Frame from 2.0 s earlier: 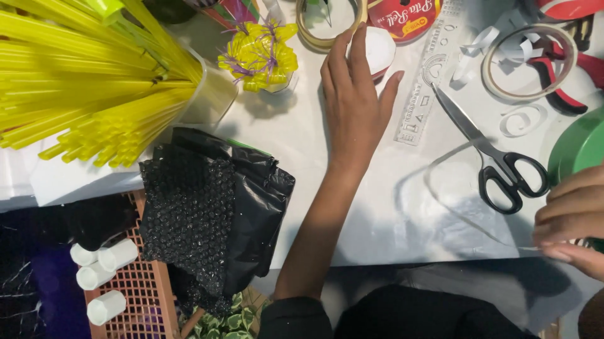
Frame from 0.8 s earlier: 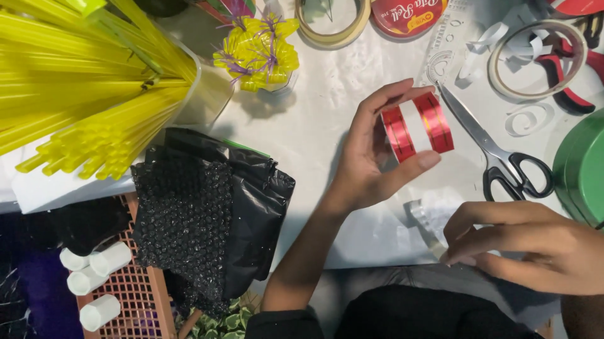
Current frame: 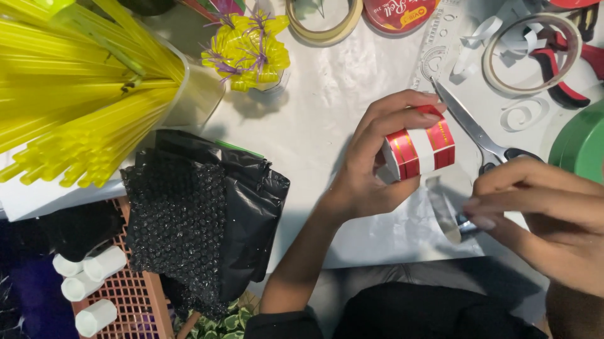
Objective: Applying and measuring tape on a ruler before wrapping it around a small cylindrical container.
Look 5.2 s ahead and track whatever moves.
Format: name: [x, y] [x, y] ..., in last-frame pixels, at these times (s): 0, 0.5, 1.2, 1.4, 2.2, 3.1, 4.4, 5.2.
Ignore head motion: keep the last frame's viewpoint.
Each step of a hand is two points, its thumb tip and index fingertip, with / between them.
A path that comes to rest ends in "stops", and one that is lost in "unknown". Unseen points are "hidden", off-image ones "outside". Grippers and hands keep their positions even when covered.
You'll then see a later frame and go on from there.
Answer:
small red and white cylindrical container: [420, 146] [431, 152] [435, 147] [434, 148] [435, 146] [434, 148] [433, 149] [426, 143]
shiny silver tape strip: [450, 224] [449, 192] [450, 185] [449, 185] [449, 185] [449, 192] [449, 190] [439, 184]
left hand: [414, 166]/[429, 122] [429, 185]/[440, 123] [434, 176]/[444, 123] [432, 176]/[441, 121] [435, 175]/[444, 121] [437, 171]/[441, 128] [434, 171]/[441, 129] [425, 163]/[431, 124]
right hand: [473, 219]/[467, 207] [451, 184]/[493, 165] [448, 172]/[499, 165] [450, 175]/[501, 169] [447, 176]/[500, 172] [446, 176]/[504, 168] [445, 172]/[516, 149] [442, 166]/[485, 144]

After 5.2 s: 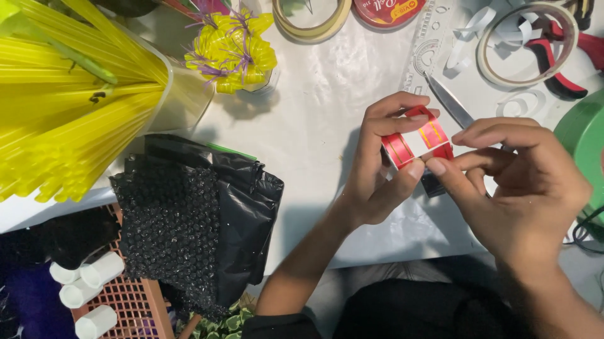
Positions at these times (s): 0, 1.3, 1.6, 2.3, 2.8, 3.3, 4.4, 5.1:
small red and white cylindrical container: [416, 143] [390, 127] stops
shiny silver tape strip: [432, 183] [420, 163] [416, 161] [410, 161] [408, 157] [407, 156] [407, 153] [405, 152]
left hand: [416, 163]/[421, 123] [393, 146]/[386, 107] [391, 145]/[387, 104] [387, 141]/[382, 103] [385, 140]/[381, 103] [386, 142]/[381, 104] [386, 138]/[382, 102] [384, 137]/[379, 100]
right hand: [435, 164]/[478, 141] [436, 179]/[449, 176] [432, 173]/[445, 173] [419, 164]/[431, 168] [418, 164]/[431, 165] [418, 165]/[430, 168] [417, 159]/[428, 158] [415, 160]/[428, 161]

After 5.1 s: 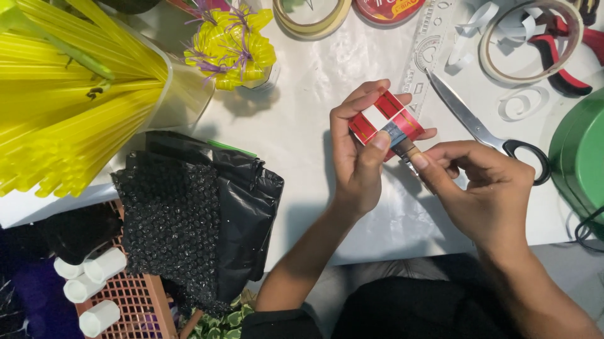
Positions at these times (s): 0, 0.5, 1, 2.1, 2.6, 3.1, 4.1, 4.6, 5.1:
small red and white cylindrical container: [385, 124] [388, 125] [387, 125] [388, 124] [395, 131] [407, 130] [398, 151] [385, 147] [385, 144]
shiny silver tape strip: [405, 150] [403, 148] [401, 146] [397, 139] [402, 153] [407, 146] [438, 175] [463, 163] [451, 170]
left hand: [383, 134]/[378, 98] [386, 136]/[382, 99] [384, 133]/[380, 98] [379, 127]/[381, 95] [390, 124]/[396, 104] [422, 149]/[404, 109] [410, 177]/[409, 117] [407, 175]/[397, 113] [408, 170]/[395, 111]
right hand: [416, 158]/[428, 159] [412, 154]/[423, 155] [413, 152]/[423, 154] [411, 146]/[421, 147] [413, 157]/[428, 157] [428, 158]/[444, 156] [464, 187]/[457, 172] [486, 179]/[495, 143] [496, 163]/[501, 172]

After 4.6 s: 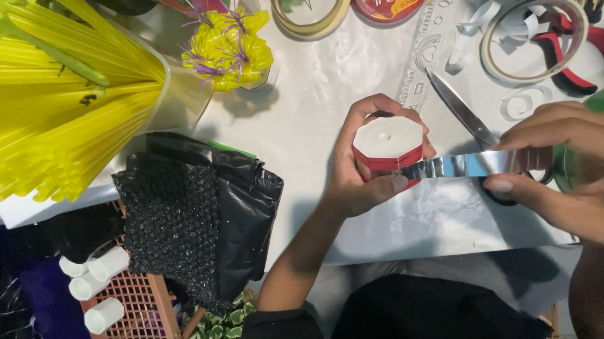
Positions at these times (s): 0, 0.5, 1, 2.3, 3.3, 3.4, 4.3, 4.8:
small red and white cylindrical container: [388, 149] [388, 146] [393, 154] [394, 171] [390, 164] [389, 164] [396, 158] [409, 154]
shiny silver tape strip: [467, 165] [455, 171] [462, 176] [440, 176] [447, 176] [448, 175] [440, 178] [470, 165]
left hand: [410, 178]/[400, 114] [411, 172]/[398, 112] [415, 189]/[409, 117] [392, 205]/[414, 133] [422, 197]/[412, 144] [424, 199]/[413, 140] [429, 191]/[417, 123] [439, 182]/[429, 103]
right hand: [491, 180]/[500, 143] [501, 164]/[507, 173] [509, 163]/[515, 180] [462, 158]/[473, 154] [472, 166]/[482, 162] [472, 163]/[483, 163] [447, 184]/[510, 160] [443, 175]/[512, 174]

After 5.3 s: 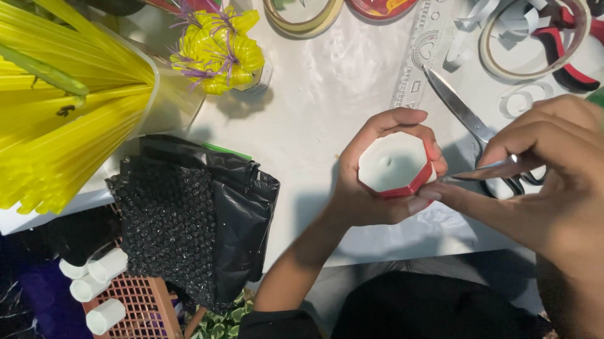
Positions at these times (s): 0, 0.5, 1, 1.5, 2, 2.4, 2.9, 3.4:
small red and white cylindrical container: [395, 166] [393, 170] [393, 156] [394, 169] [394, 160] [397, 153] [413, 133] [410, 136]
shiny silver tape strip: [467, 175] [438, 190] [446, 185] [445, 179] [439, 184] [447, 171] [471, 121] [472, 136]
left hand: [435, 195]/[422, 119] [429, 207]/[427, 121] [424, 188]/[414, 126] [424, 205]/[422, 146] [423, 197]/[417, 136] [414, 176]/[416, 119] [386, 134]/[404, 90] [421, 148]/[411, 88]
right hand: [428, 192]/[484, 167] [443, 195]/[473, 178] [456, 193]/[478, 188] [435, 184]/[468, 172] [450, 185]/[475, 189] [464, 165]/[493, 167] [493, 111]/[511, 109] [503, 132]/[515, 121]

